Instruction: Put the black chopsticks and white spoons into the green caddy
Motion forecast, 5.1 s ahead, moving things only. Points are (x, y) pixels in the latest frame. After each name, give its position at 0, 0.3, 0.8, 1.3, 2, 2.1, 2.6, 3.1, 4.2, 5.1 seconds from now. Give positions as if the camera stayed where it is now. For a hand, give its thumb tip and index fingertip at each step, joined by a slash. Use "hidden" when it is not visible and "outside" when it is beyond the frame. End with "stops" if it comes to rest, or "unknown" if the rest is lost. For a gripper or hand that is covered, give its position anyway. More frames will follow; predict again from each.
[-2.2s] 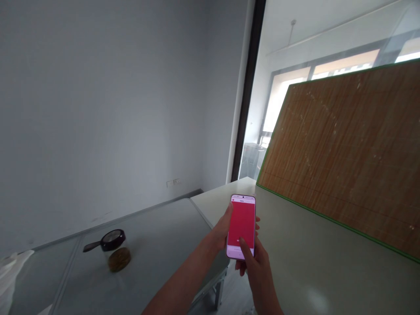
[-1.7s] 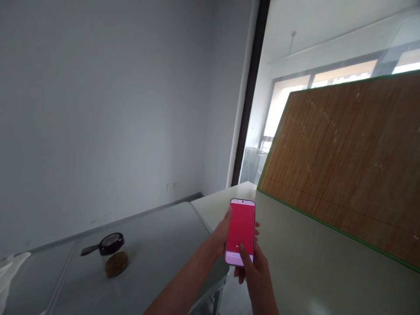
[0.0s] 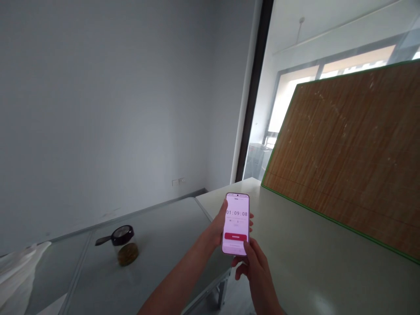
smartphone: (236, 224) (233, 223) (230, 226) (228, 226) (237, 225) (239, 226) (239, 232) (234, 231) (213, 231) (199, 235)
left hand: (225, 198)/(251, 215) (222, 199)/(247, 213) (218, 200)/(243, 214) (216, 202)/(239, 210) (227, 212)/(246, 217) (228, 214)/(247, 218) (232, 219)/(240, 229) (230, 218)/(236, 228) (208, 222)/(214, 227) (192, 225)/(199, 230)
right hand: (246, 242)/(238, 239) (249, 240)/(237, 238) (243, 243)/(233, 239) (240, 242)/(232, 240) (250, 243)/(241, 239) (251, 243)/(242, 239) (250, 249)/(241, 245) (245, 250)/(238, 245) (245, 256)/(240, 254) (239, 258)/(235, 257)

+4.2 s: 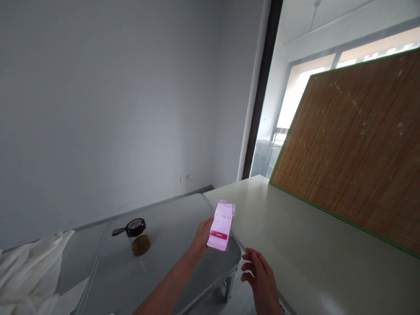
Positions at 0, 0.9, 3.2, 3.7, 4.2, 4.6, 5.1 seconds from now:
smartphone: (220, 227) (206, 231) (200, 242) hidden hidden hidden hidden
left hand: (216, 218)/(221, 223) (200, 220)/(207, 226) unknown

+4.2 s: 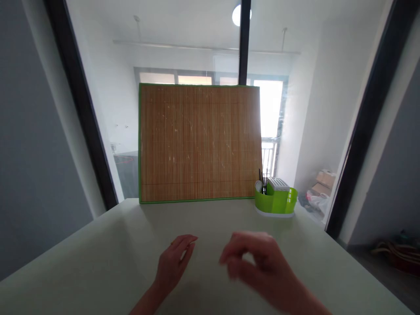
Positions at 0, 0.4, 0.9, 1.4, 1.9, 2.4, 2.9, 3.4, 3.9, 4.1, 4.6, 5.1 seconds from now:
green utensil caddy: (276, 199) (276, 199) (264, 202) (222, 212) (220, 219) (221, 223) stops
bunch of white spoons: (259, 186) (259, 186) (249, 188) (203, 199) (199, 205) (196, 207) (199, 205) (193, 197) hidden hidden hidden (88, 314)
bunch of black chopsticks: (264, 182) (264, 182) (254, 184) (207, 193) (199, 199) (196, 206) stops
left hand: (192, 247)/(196, 241) (190, 248)/(191, 254) (194, 248)/(192, 257) (188, 245)/(189, 253) (188, 247)/(190, 255) (195, 207)/(188, 201) (207, 207)/(200, 200) (190, 180)/(183, 179) unknown
right hand: (246, 259)/(240, 255) (290, 206)/(290, 201) (273, 211)/(275, 208) (230, 223)/(232, 221) (229, 231)/(231, 226) (233, 238)/(231, 226) stops

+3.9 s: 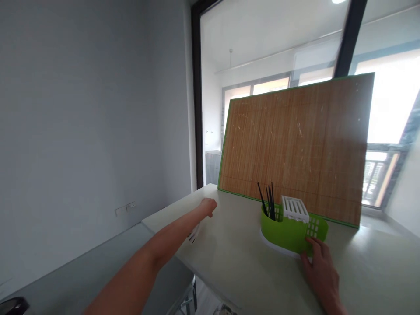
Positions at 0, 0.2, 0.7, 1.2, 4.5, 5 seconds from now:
bunch of white spoons: hidden hidden hidden (198, 241) (201, 229) (201, 229)
bunch of black chopsticks: (269, 202) (269, 202) (269, 202) (269, 202) (175, 223) (179, 225)

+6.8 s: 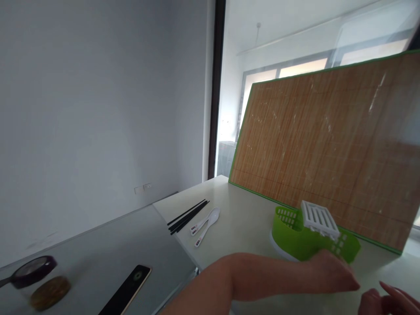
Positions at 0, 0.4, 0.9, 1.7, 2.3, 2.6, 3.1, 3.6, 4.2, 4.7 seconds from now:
green utensil caddy: (312, 236) (269, 209) (247, 198) (217, 184) stops
bunch of white spoons: (206, 226) (206, 226) (206, 226) (206, 226) (213, 218) (212, 216) (215, 217) (301, 273) (303, 299) (298, 306)
left hand: (342, 271)/(339, 276) (275, 221)/(275, 224) unknown

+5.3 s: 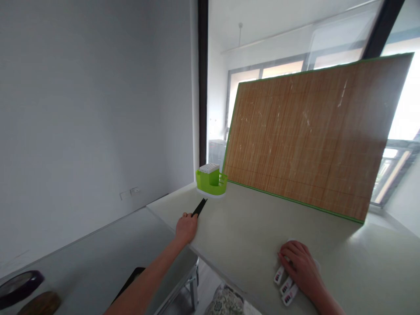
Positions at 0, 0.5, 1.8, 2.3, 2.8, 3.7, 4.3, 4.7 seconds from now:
green utensil caddy: (211, 181) (211, 181) (219, 182) (272, 203) (280, 206) (295, 214) stops
bunch of black chopsticks: (196, 213) (256, 246) (266, 272) stops
black chopstick pair: hidden hidden hidden hidden hidden (260, 262) (247, 234) (239, 224)
left hand: (195, 220)/(197, 217) (253, 264)/(255, 257) (231, 191)/(228, 188) (292, 213)/(292, 215) unknown
right hand: (281, 256)/(280, 257) (280, 257)/(286, 266) (300, 243)/(302, 248) (314, 243)/(314, 248) (321, 245)/(321, 251) (306, 245)/(306, 249) (302, 246)/(303, 250) (296, 245)/(298, 250)

